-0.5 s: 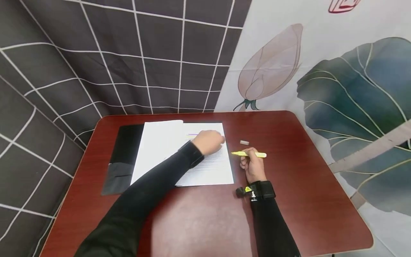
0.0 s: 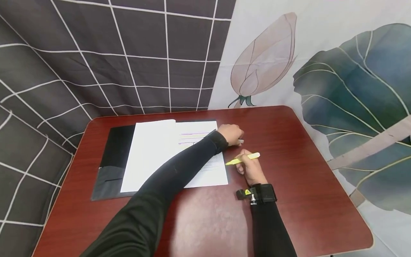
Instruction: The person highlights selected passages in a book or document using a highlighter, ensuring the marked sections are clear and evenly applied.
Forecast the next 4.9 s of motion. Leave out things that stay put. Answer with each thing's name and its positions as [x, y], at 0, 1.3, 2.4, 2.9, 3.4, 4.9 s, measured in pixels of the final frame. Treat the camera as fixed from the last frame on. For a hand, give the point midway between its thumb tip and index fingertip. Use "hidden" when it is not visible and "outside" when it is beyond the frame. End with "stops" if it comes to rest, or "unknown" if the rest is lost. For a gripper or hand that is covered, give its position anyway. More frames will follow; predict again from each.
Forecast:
yellow highlighter: [243, 158] [217, 148] [205, 152] [204, 154] [197, 158] [242, 138]
translucent highlighter cap: [241, 142] hidden [189, 153] [188, 154] [186, 155] [237, 129]
left hand: [241, 142] [189, 151] [195, 153] [193, 155] [190, 155] [175, 164]
right hand: [240, 160] [217, 148] [205, 152] [206, 153] [207, 162] [235, 144]

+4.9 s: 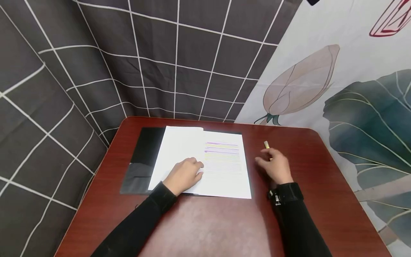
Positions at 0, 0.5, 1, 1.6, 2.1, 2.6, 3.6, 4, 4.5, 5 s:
white document page: [179, 153] [179, 153] [177, 156] [176, 153] [177, 150] [193, 143] [218, 158] stops
left hand: [203, 169] [174, 161] [166, 153] [158, 150] [162, 149] [190, 148] [221, 182] [220, 182] [176, 156] unknown
right hand: [262, 158] [231, 182] [227, 177] [230, 174] [231, 174] [231, 174] [244, 159] [233, 172] [232, 177] [233, 179]

